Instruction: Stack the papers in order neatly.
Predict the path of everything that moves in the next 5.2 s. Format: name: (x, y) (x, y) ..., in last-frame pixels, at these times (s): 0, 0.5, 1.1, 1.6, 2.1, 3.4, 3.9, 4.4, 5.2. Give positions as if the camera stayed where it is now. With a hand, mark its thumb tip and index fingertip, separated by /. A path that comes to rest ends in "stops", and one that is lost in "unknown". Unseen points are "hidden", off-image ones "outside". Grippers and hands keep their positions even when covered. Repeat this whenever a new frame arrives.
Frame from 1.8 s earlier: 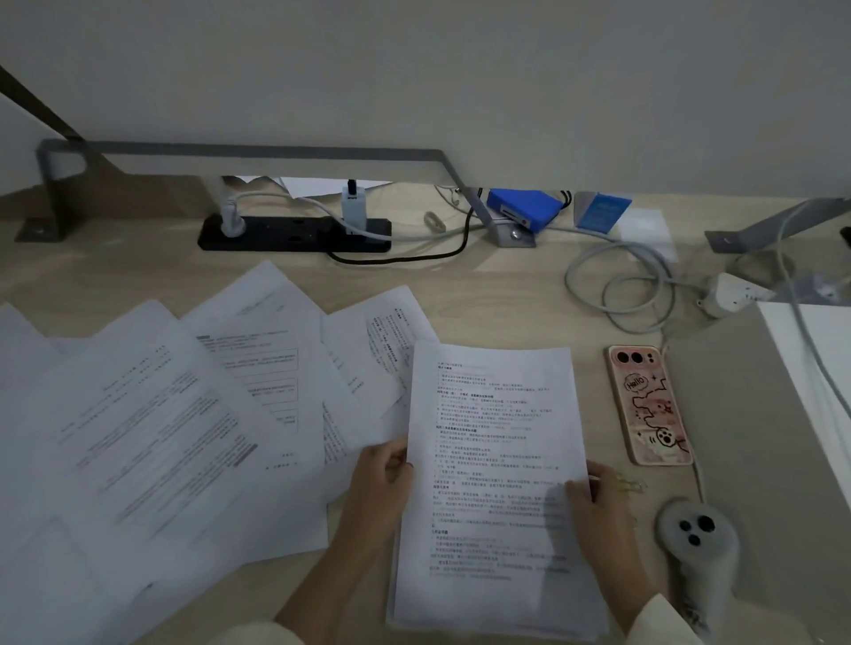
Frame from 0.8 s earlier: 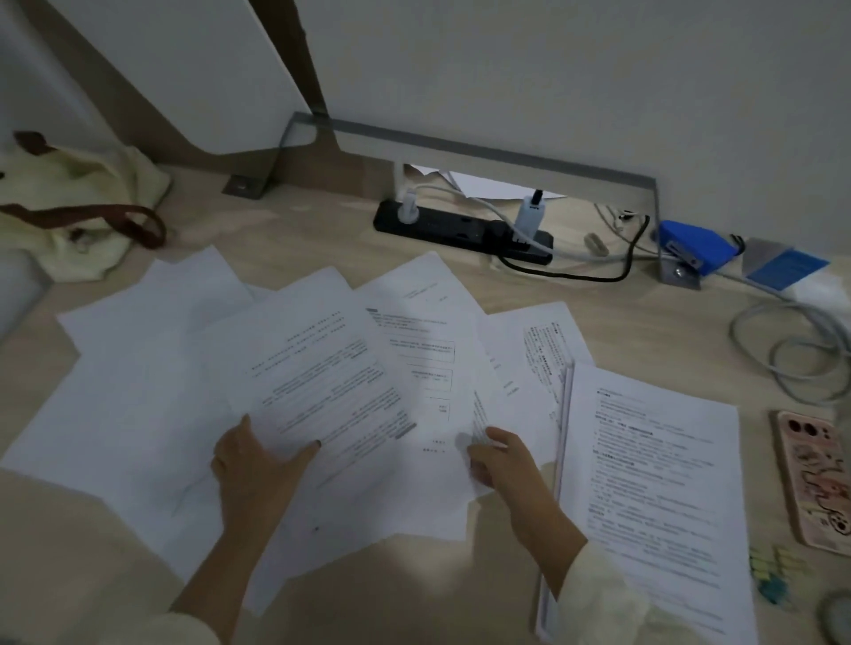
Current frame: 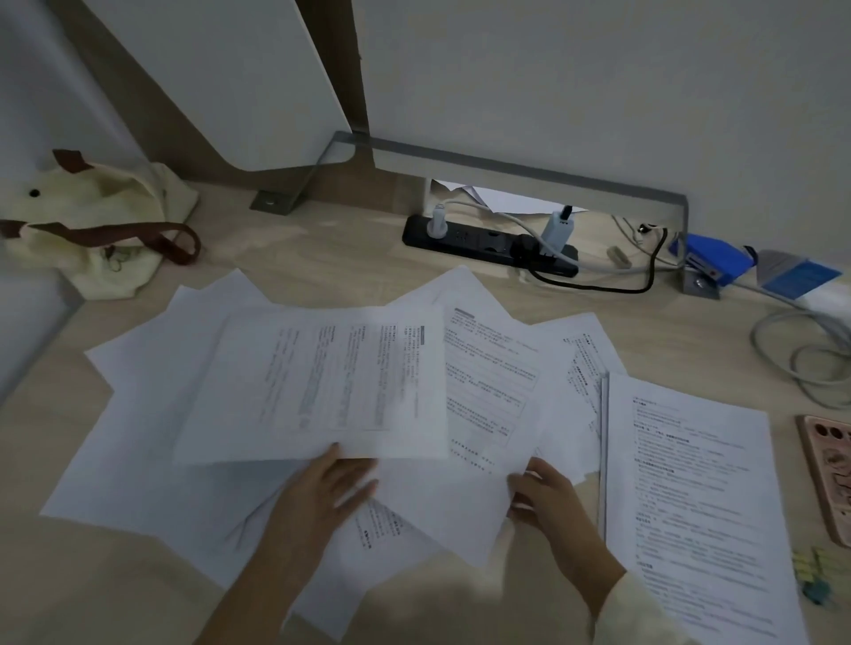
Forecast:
printed sheet with text boxes: (326, 386) (387, 405) (388, 412) (376, 422) (384, 433) (359, 480) (353, 401) (347, 329) (353, 358)
printed sheet with text boxes: (479, 412) (482, 433) (485, 423) hidden hidden hidden hidden hidden hidden
printed text sheet: (510, 424) (510, 424) (510, 424) (510, 424) (501, 432) (406, 391) (386, 438) (418, 457) (440, 437)
printed text sheet: (173, 366) (173, 366) (173, 366) (173, 366) (173, 366) (173, 366) (173, 366) (173, 366) (238, 400)
left hand: (342, 451)/(362, 443) (369, 385)/(344, 346) (348, 378)/(350, 378) (328, 406)/(323, 400) (355, 437)/(308, 415) (309, 397)/(344, 402) (335, 427)/(333, 397) (359, 457)/(330, 390) (300, 510)/(302, 440)
right hand: (509, 483)/(498, 477) (504, 482)/(487, 465) (484, 473)/(466, 447) (521, 424)/(525, 411) (524, 432)/(551, 422) (492, 474)/(491, 490) (490, 468)/(490, 508) (464, 443)/(469, 434) (515, 436)/(511, 430)

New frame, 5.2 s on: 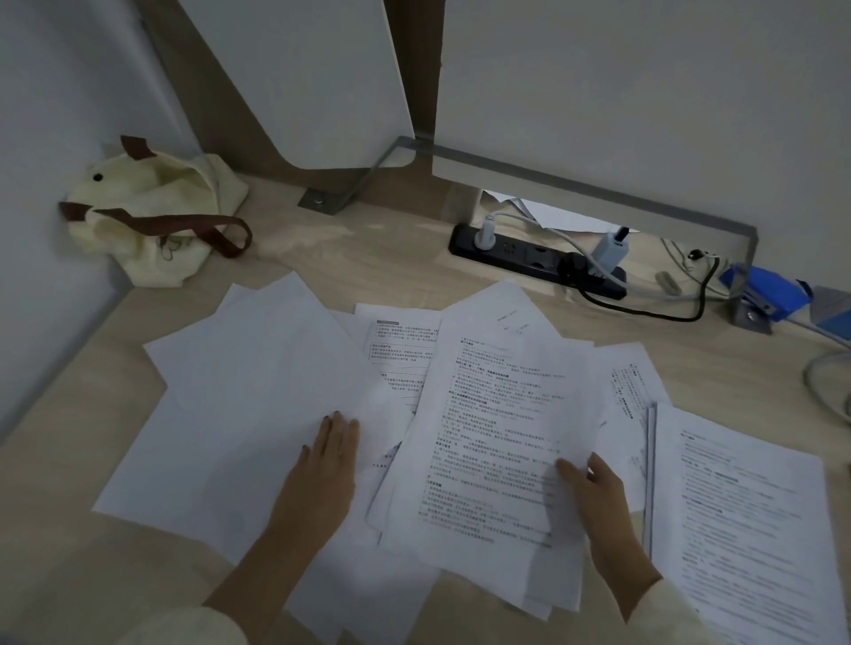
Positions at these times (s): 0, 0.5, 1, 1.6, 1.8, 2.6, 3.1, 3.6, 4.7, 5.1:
printed sheet with text boxes: (396, 366) (396, 366) (387, 378) (376, 392) (372, 397) hidden hidden hidden hidden hidden
printed text sheet: (495, 459) (479, 504) (479, 504) (479, 504) (479, 504) hidden hidden hidden hidden hidden
printed text sheet: (279, 399) (347, 370) (387, 344) (452, 404) (493, 426) (454, 430) (544, 409) (548, 355) (487, 479) (484, 479)
printed sheet with text boxes: (173, 472) (173, 472) (173, 472) (173, 472) (173, 472) (173, 472) (173, 472) (173, 472) (257, 413) (358, 379)
left hand: (336, 517)/(340, 445) (321, 375)/(345, 355) (321, 241)/(349, 222) (433, 476)/(429, 451) (383, 470)/(374, 452) (364, 474)/(356, 441) (377, 444)/(353, 417) (439, 396)/(436, 370) (336, 480)/(305, 421) (355, 387)/(374, 374)
right hand: (561, 461)/(556, 454) (524, 438)/(557, 401) (568, 313)/(579, 276) (488, 453)/(507, 439) (558, 479)/(556, 457) (494, 460)/(502, 442) (593, 448)/(587, 422) (585, 432)/(576, 394) (539, 472)/(538, 454) (544, 476)/(550, 456)

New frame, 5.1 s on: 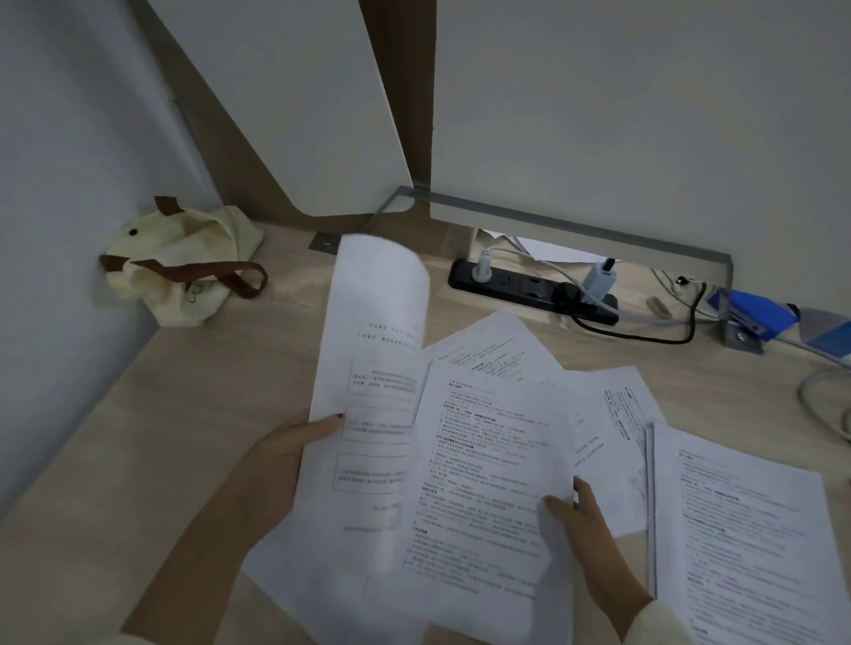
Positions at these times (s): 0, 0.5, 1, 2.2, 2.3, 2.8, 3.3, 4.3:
printed text sheet: (485, 499) (490, 524) (482, 565) hidden hidden hidden hidden hidden
printed sheet with text boxes: (366, 406) (379, 424) (402, 449) (456, 481) (463, 481) (559, 501) (793, 604) (758, 557)
left hand: (363, 413)/(380, 401) (338, 450)/(359, 431) (439, 475)/(445, 492) (401, 442)/(402, 443) (409, 451)/(411, 448) (498, 467)/(494, 446) (689, 561)/(698, 510) (508, 521)/(481, 482)
right hand: (546, 497)/(552, 478) (549, 492)/(532, 486) (544, 489)/(532, 490) (548, 467)/(529, 474) (527, 482)/(521, 474) (625, 524)/(616, 483) outside (701, 522)/(711, 481)

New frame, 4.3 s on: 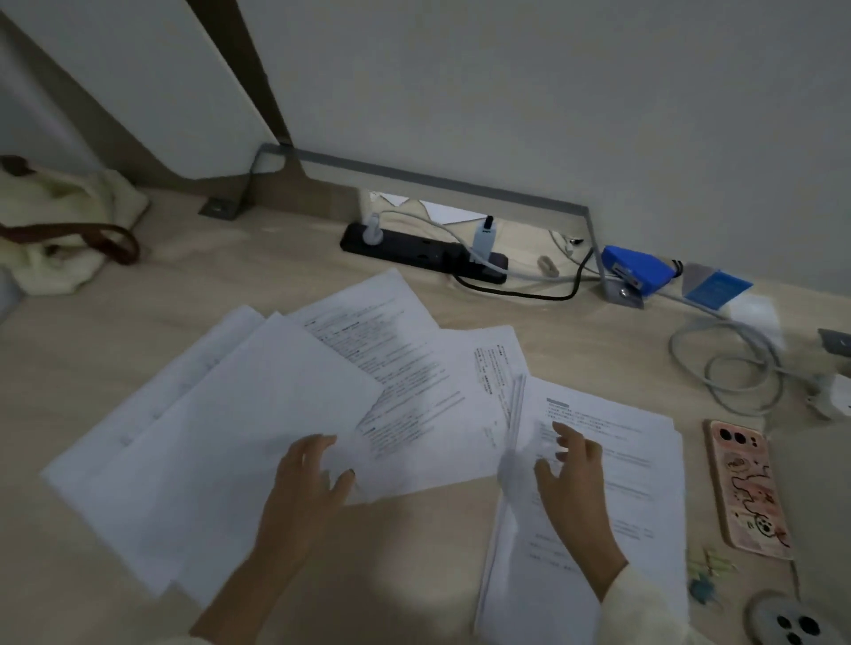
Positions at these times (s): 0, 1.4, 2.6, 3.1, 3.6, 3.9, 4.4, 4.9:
printed text sheet: (233, 446) (265, 428) (199, 414) (318, 386) (334, 403) (332, 396) (324, 412) (274, 375)
printed sheet with text boxes: (140, 419) (140, 419) (298, 383) (278, 477) (298, 470) (296, 457) (319, 457) (431, 324)
left hand: (353, 467)/(336, 434) (150, 437)/(169, 425) (155, 447)/(165, 428) (267, 403)/(270, 398) (314, 374)/(322, 314) (317, 363)/(322, 304) (306, 349)/(294, 330) (212, 390)/(218, 375)
right hand: (538, 460)/(554, 423) (308, 414)/(297, 411) (367, 413)/(361, 408) (405, 451)/(410, 456) (430, 445)/(429, 453) (430, 432)/(423, 439) (453, 406)/(441, 426) (479, 425)/(481, 408)

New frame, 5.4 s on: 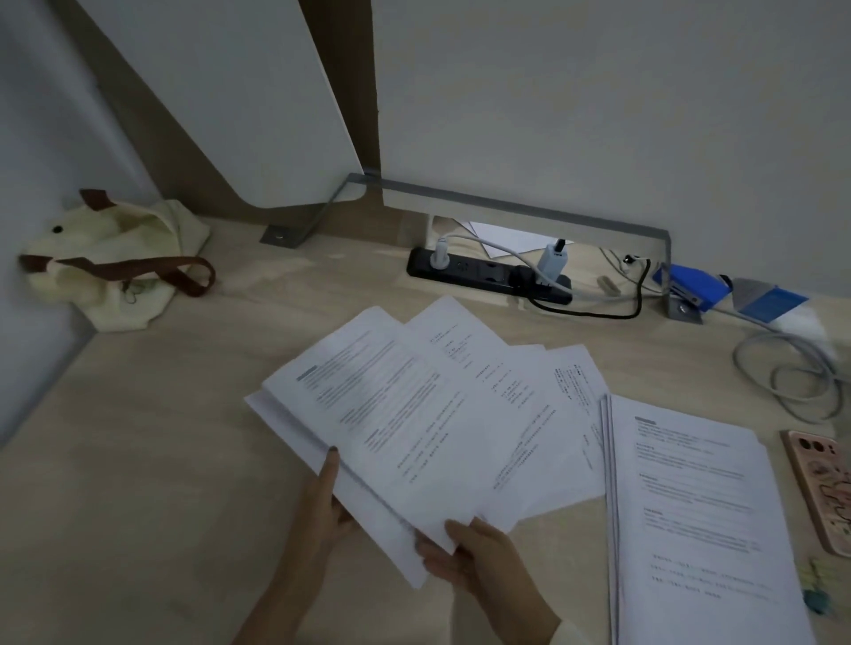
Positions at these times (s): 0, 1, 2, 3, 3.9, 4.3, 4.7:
printed text sheet: (352, 499) (366, 402) hidden hidden hidden hidden hidden
printed sheet with text boxes: (392, 419) (309, 481) (253, 578) hidden hidden hidden hidden
printed text sheet: (479, 372) (455, 407) (297, 486) (265, 434) (208, 496) hidden hidden
printed text sheet: (548, 432) (548, 432) (548, 432) (458, 411) (363, 469) (324, 475) (309, 383)
left hand: (344, 449)/(353, 445) (241, 502)/(241, 483) (249, 476)/(266, 494) (228, 494)/(223, 475) (213, 486)/(277, 477) (275, 499)/(266, 460) (246, 442)/(239, 402)
right hand: (441, 526)/(421, 519) (516, 418)/(555, 390) (408, 458)/(406, 445) (453, 350)/(461, 349) (421, 400)/(409, 402) (382, 429)/(383, 400) (407, 377)/(398, 364)

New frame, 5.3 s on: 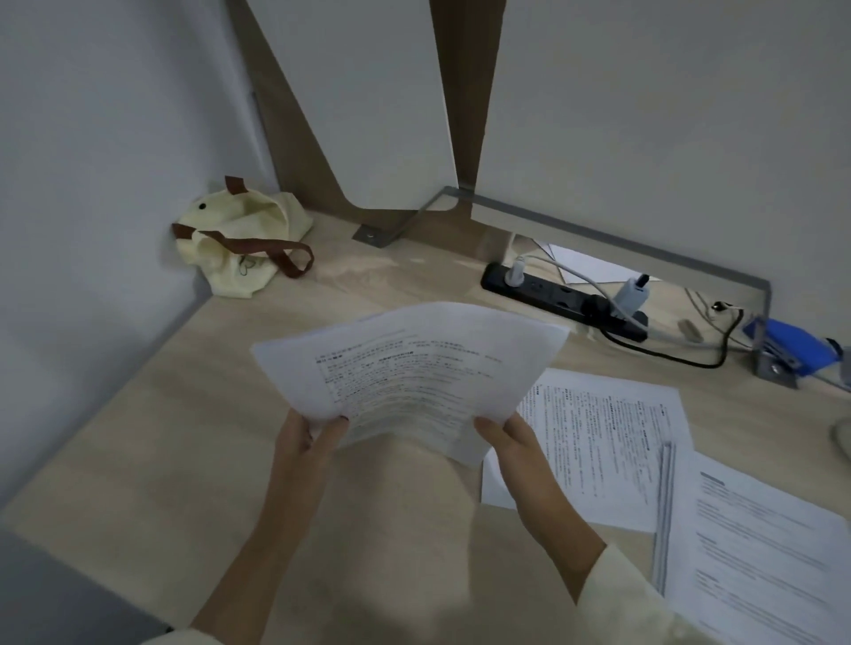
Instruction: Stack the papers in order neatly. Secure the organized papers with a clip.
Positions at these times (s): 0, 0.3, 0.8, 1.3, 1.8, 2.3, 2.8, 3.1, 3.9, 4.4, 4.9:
thick stack of printed papers: (758, 552) (758, 552) (758, 552) (758, 552) (758, 552) (758, 552) (758, 552) (758, 552) (758, 552) (697, 617) (576, 557)
printed text sheet: (412, 379) (443, 408) (696, 578) (760, 636) (747, 617) (747, 617) (747, 617) (747, 617) hidden hidden hidden
printed text sheet: (592, 446) (592, 446) (592, 446) (592, 446) (600, 443) (589, 438) (603, 447) (639, 446) (802, 624) (781, 634) (633, 566)
left hand: (352, 412)/(342, 380) (378, 409)/(371, 391) (645, 528)/(652, 520) (679, 576)/(681, 540) (602, 462)/(589, 416) (619, 431)/(594, 364) (598, 401)/(586, 399) (625, 378)/(610, 372) (696, 578)/(684, 565) (704, 583)/(675, 552) (553, 524)/(551, 516)
right hand: (476, 414)/(465, 389) (529, 430)/(514, 414) (807, 617)/(788, 614) outside (724, 572)/(753, 522) (677, 522)/(704, 475) (674, 521)/(702, 474) (677, 521)/(698, 477) outside (841, 625)/(829, 625) (684, 563)/(678, 532)

